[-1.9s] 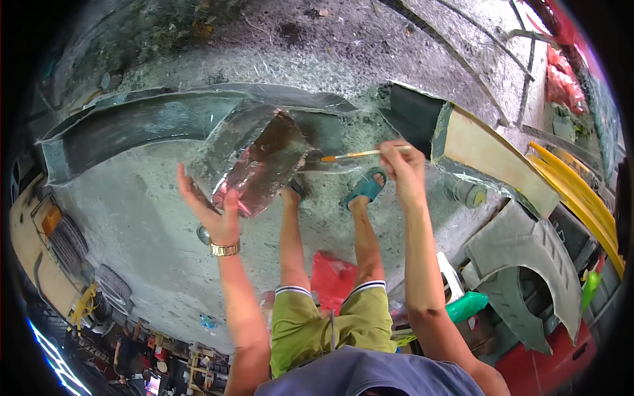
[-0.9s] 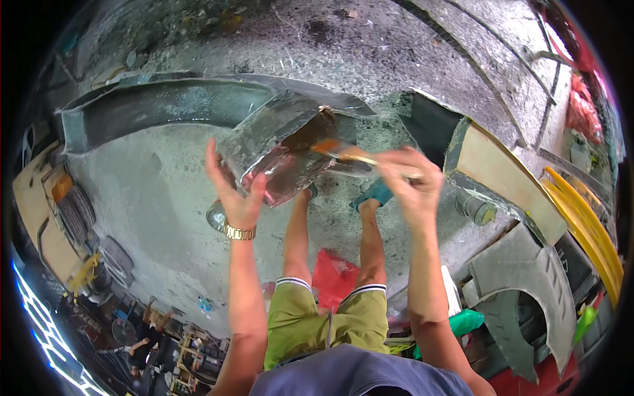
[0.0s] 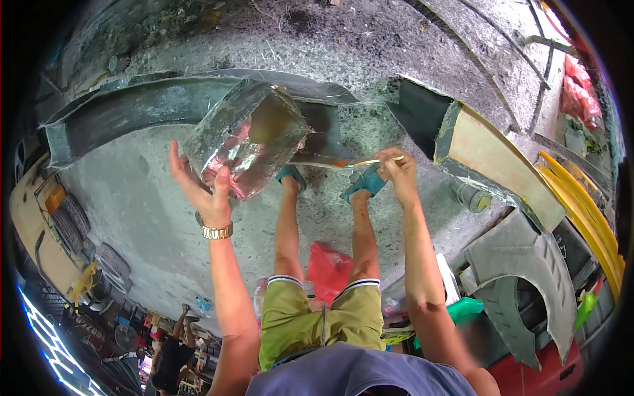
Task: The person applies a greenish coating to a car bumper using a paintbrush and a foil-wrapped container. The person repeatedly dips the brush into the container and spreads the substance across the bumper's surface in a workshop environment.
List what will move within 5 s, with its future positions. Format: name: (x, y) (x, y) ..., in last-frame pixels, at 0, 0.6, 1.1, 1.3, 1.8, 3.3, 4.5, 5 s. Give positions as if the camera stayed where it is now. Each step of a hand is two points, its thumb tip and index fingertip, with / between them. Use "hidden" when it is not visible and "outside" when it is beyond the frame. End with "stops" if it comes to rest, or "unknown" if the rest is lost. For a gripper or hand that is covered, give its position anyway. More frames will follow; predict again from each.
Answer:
foil-lined container: (248, 140) (246, 142) (228, 145) (216, 150) (207, 158) (230, 149) (183, 167) (186, 165)
wooden-handled paintbrush: (365, 162) (367, 170) (348, 157) (329, 154) (321, 149) (371, 128) (294, 139) (341, 152)
left hand: (226, 166)/(174, 144) (221, 172)/(171, 149) (204, 176)/(157, 158) (192, 183)/(151, 165) (179, 187)/(143, 171) (198, 179)/(151, 160) (161, 198)/(128, 184) (156, 197)/(134, 178)
right hand: (381, 158)/(378, 158) (373, 166)/(376, 170) (345, 160)/(350, 157) (322, 155)/(328, 155) (331, 139)/(332, 143) (380, 134)/(380, 131) (287, 135)/(299, 140) (354, 145)/(353, 150)

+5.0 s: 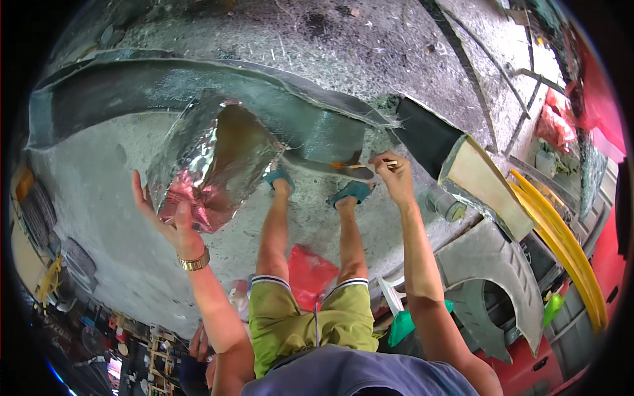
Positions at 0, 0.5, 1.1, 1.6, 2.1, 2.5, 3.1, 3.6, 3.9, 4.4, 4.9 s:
foil-lined container: (216, 163) (213, 167) (209, 166) (193, 177) (179, 176) (195, 176) (184, 177) (186, 176) (187, 176) (197, 166) (208, 168)
wooden-handled paintbrush: (361, 165) (395, 174) (335, 156) (345, 171) (390, 166) (375, 162) (326, 155) (358, 156) (382, 171) (372, 168) (377, 163)
left hand: (182, 201)/(141, 172) (181, 200)/(134, 170) (177, 209)/(127, 179) (165, 220)/(124, 193) (146, 221)/(137, 192) (160, 224)/(147, 187) (148, 228)/(136, 192) (150, 228)/(136, 189) (148, 229)/(140, 190) (161, 223)/(147, 181) (168, 225)/(156, 182)
right hand: (375, 161)/(372, 164) (402, 174)/(403, 178) (330, 154)/(337, 158) (358, 168)/(355, 172) (397, 171)/(395, 172) (371, 165)/(371, 159) (306, 175)/(313, 168) (368, 164)/(363, 158) (387, 177)/(383, 171) (384, 174)/(376, 169) (376, 156)/(375, 161)

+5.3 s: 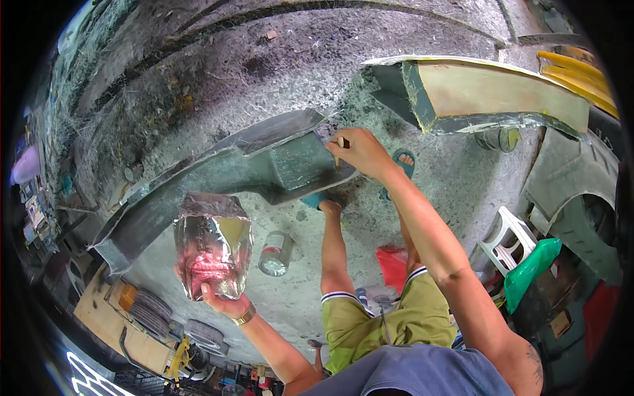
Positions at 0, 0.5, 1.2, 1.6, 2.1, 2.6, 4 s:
foil-lined container: (213, 246) (206, 247) (202, 242) (198, 235) (189, 224) (189, 213) (193, 215)
wooden-handled paintbrush: (339, 149) (343, 129) (326, 174) (303, 187) (345, 139) (333, 123) (343, 143)
left hand: (198, 287)/(189, 266) (191, 287)/(184, 265) (184, 282)/(178, 258) (170, 273)/(166, 245) (162, 267)/(160, 238) (160, 261)/(158, 227) (164, 264)/(161, 231)
right hand: (330, 147)/(339, 150) (345, 123)/(347, 131) (320, 199)/(324, 188) (307, 197)/(307, 186) (351, 133)/(350, 131) (342, 121)/(341, 119) (345, 145)/(347, 150)

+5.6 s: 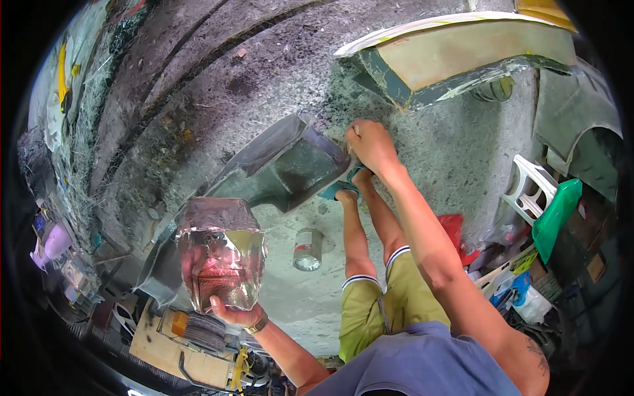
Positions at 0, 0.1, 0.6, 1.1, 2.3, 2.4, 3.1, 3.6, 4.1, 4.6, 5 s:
foil-lined container: hidden (224, 254) (225, 255) (216, 253) (201, 258) (199, 261) (216, 282) (247, 289) (223, 306) (166, 327) (153, 324)
wooden-handled paintbrush: (354, 135) (346, 137) (333, 139) (343, 147) (285, 173) (274, 177) (301, 168) (288, 189) (197, 311) (155, 317) (154, 295)
right hand: (351, 132)/(355, 139) (343, 135)/(348, 139) (335, 136)/(338, 140) (348, 152)/(345, 149) (286, 198)/(286, 187) (279, 205)/(277, 194) (314, 166)/(309, 168) (301, 191)/(299, 186) (200, 310)/(196, 305) (150, 314)/(152, 313) (151, 291)/(153, 289)

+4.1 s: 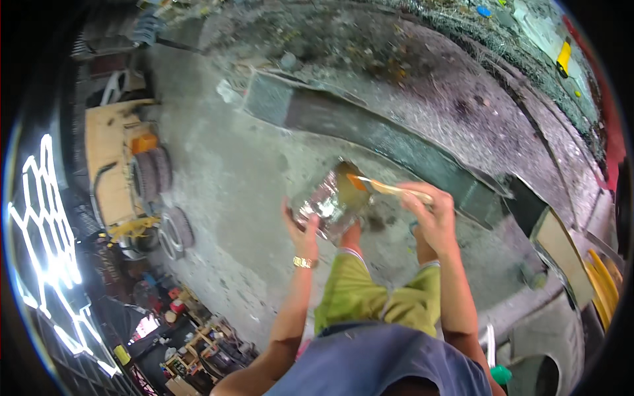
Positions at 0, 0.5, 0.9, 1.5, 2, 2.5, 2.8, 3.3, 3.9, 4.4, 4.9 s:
foil-lined container: (332, 200) (248, 138) (201, 115) (195, 117) (204, 122) (206, 121) (213, 112) (219, 99) (220, 97) (218, 98) (202, 98)
wooden-handled paintbrush: (386, 188) (287, 118) (281, 102) (255, 109) (275, 118) (289, 116) (247, 91) (266, 89) (319, 124) (292, 116) (254, 102)
left hand: (315, 214)/(285, 197) (232, 155)/(207, 141) (181, 134)/(174, 131) (174, 138)/(179, 133) (180, 141)/(184, 139) (184, 138)/(182, 135) (198, 128)/(178, 124) (205, 113)/(185, 108) (196, 108)/(182, 103) (194, 109)/(180, 103) (179, 112)/(168, 110)
right hand: (405, 194)/(401, 185) (301, 110)/(299, 113) (297, 97)/(294, 99) (255, 108)/(259, 109) (281, 117)/(286, 117) (287, 115)/(290, 116) (260, 85)/(257, 84) (281, 80)/(279, 82) (321, 125)/(321, 126) (296, 114)/(299, 117) (248, 101)/(260, 105)

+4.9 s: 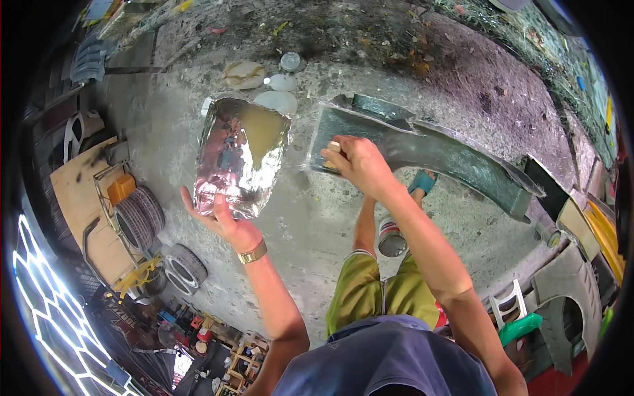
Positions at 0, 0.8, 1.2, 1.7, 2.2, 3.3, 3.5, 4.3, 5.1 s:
foil-lined container: (242, 157) (242, 164) (248, 166) (248, 168) (269, 163) (263, 165) (262, 171) (264, 170) (278, 166)
wooden-handled paintbrush: (332, 151) (336, 164) (391, 179) (335, 154) (350, 174) (367, 146) (341, 138) (340, 127) (401, 142)
left hand: (218, 195)/(185, 187) (219, 203)/(191, 192) (222, 205)/(194, 192) (225, 205)/(197, 194) (255, 193)/(209, 184) (243, 199)/(210, 195) (241, 205)/(208, 198) (251, 196)/(212, 194) (256, 190)/(217, 185)
right hand: (326, 154)/(338, 154) (356, 165)/(346, 160) (396, 178)/(390, 175) (350, 156)/(340, 147) (374, 189)/(365, 172) (387, 179)/(371, 164) (358, 161)/(343, 145) (354, 138)/(345, 122) (408, 163)/(407, 150)

